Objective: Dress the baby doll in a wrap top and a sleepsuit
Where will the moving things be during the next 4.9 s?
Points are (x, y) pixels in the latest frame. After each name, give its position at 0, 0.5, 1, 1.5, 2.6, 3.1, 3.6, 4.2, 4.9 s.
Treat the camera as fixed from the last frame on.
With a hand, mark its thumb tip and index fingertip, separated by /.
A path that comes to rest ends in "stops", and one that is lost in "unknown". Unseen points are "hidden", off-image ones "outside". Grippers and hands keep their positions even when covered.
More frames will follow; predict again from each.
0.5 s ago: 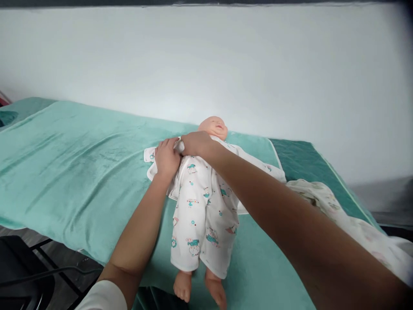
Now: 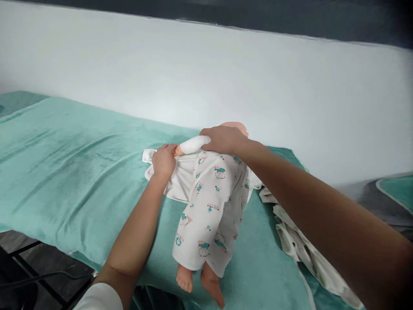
baby doll in printed trousers: (214, 185) (207, 187) (206, 186) (208, 183) (209, 196) (210, 203) (205, 194) (193, 185) (208, 189)
white wrap top: (181, 178) (176, 182) (176, 182) (176, 182) (248, 189) (246, 190) (243, 186) (230, 180) (246, 181)
left hand: (168, 156)/(177, 148) (180, 156)/(183, 146) (170, 155)/(175, 148) (180, 156)/(181, 144) (245, 164)/(241, 165) (238, 168)/(238, 164) (233, 163)/(235, 157) (219, 151)/(221, 145) (227, 157)/(225, 155)
right hand: (206, 147)/(203, 141) (190, 153)/(190, 147) (228, 154)/(227, 150) (237, 162)/(231, 152) (246, 161)/(244, 160) (247, 161)/(244, 162) (250, 159)/(247, 159) (250, 158)/(254, 157) (241, 150)/(234, 145)

